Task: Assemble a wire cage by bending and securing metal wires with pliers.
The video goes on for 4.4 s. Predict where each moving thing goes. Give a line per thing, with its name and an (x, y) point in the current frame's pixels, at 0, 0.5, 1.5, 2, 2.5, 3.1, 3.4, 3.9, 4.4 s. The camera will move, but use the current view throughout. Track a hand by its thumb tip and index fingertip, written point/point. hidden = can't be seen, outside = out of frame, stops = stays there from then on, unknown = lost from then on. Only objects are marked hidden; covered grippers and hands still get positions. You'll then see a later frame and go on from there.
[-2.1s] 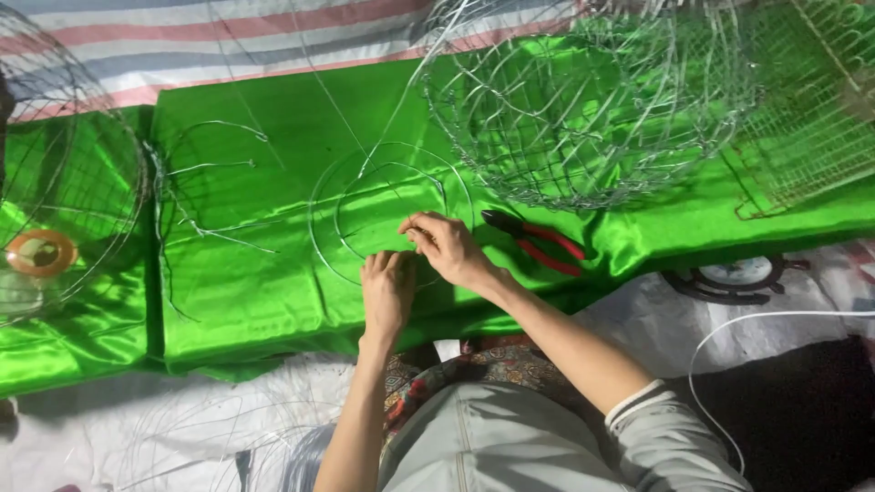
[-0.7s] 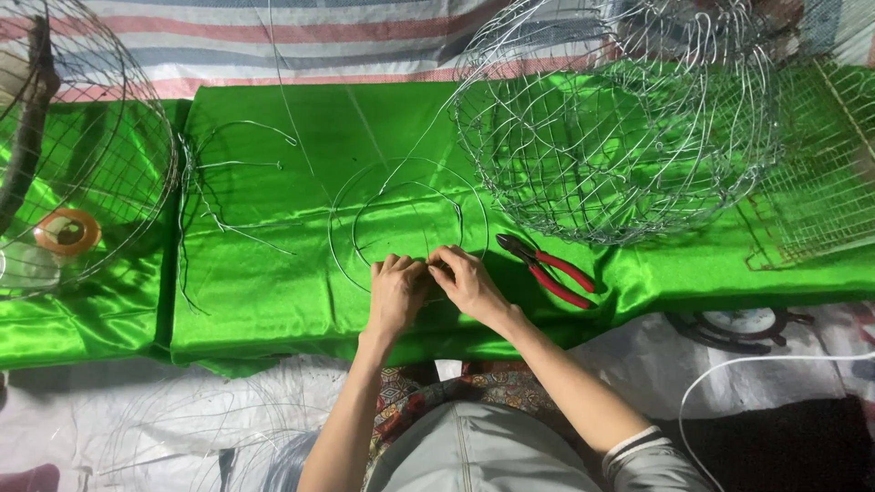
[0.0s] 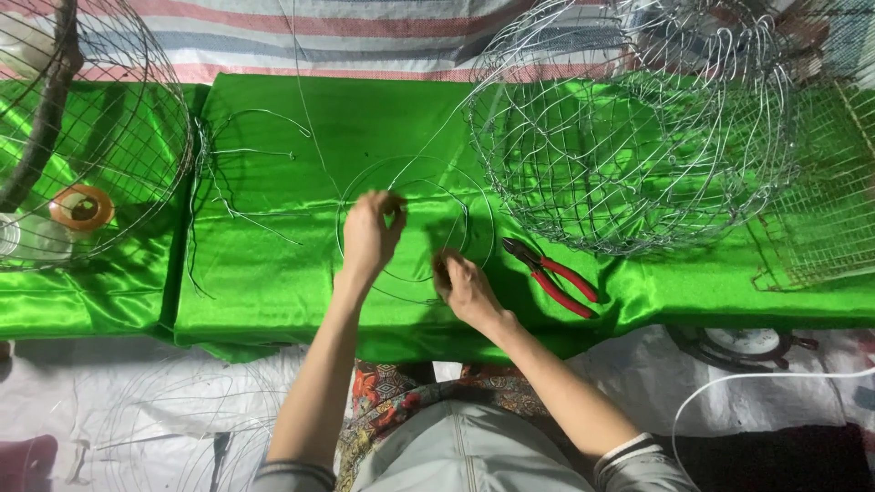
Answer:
left hand: (403, 216)/(403, 206) (387, 188)/(387, 185) (398, 181)/(399, 175) (401, 185)/(400, 184) (401, 187)/(399, 187) (404, 184)/(403, 183) (404, 185)/(402, 183) (405, 194)/(400, 166) (418, 289)/(419, 277)
right hand: (440, 279)/(437, 274) (429, 279)/(426, 281) (433, 280)/(425, 278) (437, 275)/(429, 269) (441, 274)/(433, 263) stops

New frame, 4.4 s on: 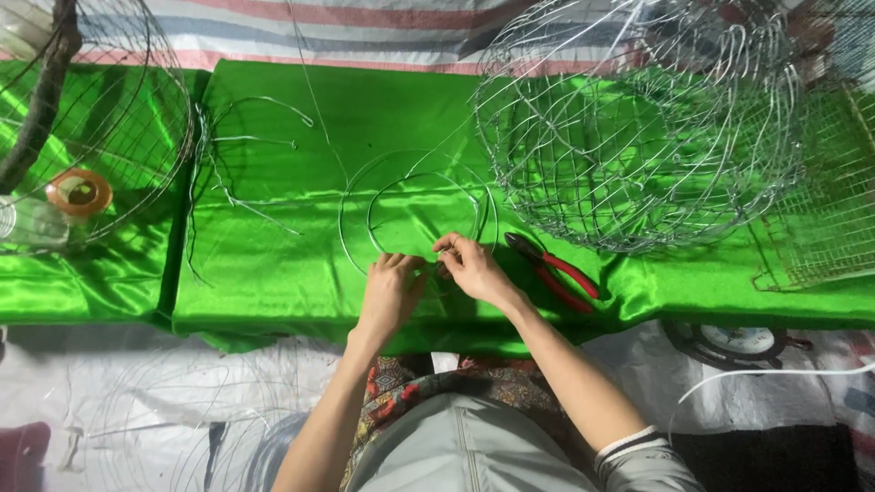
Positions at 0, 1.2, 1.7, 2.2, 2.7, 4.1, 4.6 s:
red-handled pliers: (551, 268) (551, 268) (551, 268) (551, 268) (551, 268) (542, 265) (520, 283)
left hand: (423, 280)/(425, 268) (441, 270)/(438, 267) (447, 271)/(442, 267) (447, 264)/(442, 263) (444, 265)/(441, 262) (443, 263)/(441, 258) (443, 256)/(442, 251)
right hand: (446, 257)/(434, 250) (445, 256)/(435, 249) (448, 254)/(440, 252) (447, 251)/(440, 249) (445, 256)/(440, 250) (546, 287)/(548, 260) (526, 309)/(520, 300)

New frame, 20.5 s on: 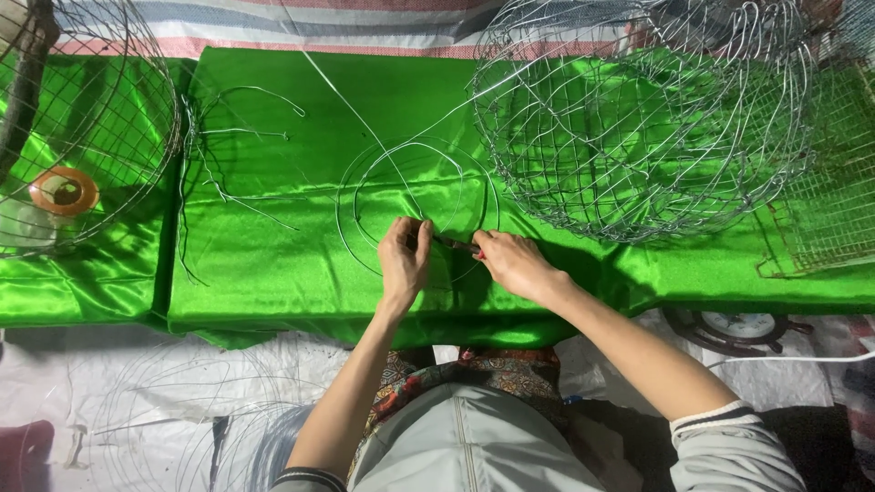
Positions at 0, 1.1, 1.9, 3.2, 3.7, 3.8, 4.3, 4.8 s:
red-handled pliers: (479, 250) (511, 257) (538, 259) (508, 259) stops
left hand: (427, 227)/(426, 238) (430, 236)/(431, 236) (434, 244)/(437, 237) (449, 234)/(447, 229) (448, 233)/(446, 227) (449, 233)/(446, 228) (400, 196)/(387, 174) (391, 146)/(387, 152)
right hand: (486, 262)/(484, 260) (519, 275)/(514, 270) (529, 269)/(546, 254) (421, 119)/(412, 125) (423, 114)/(420, 98) (420, 127)/(424, 90) (447, 106)/(422, 99) (442, 116)/(420, 83)

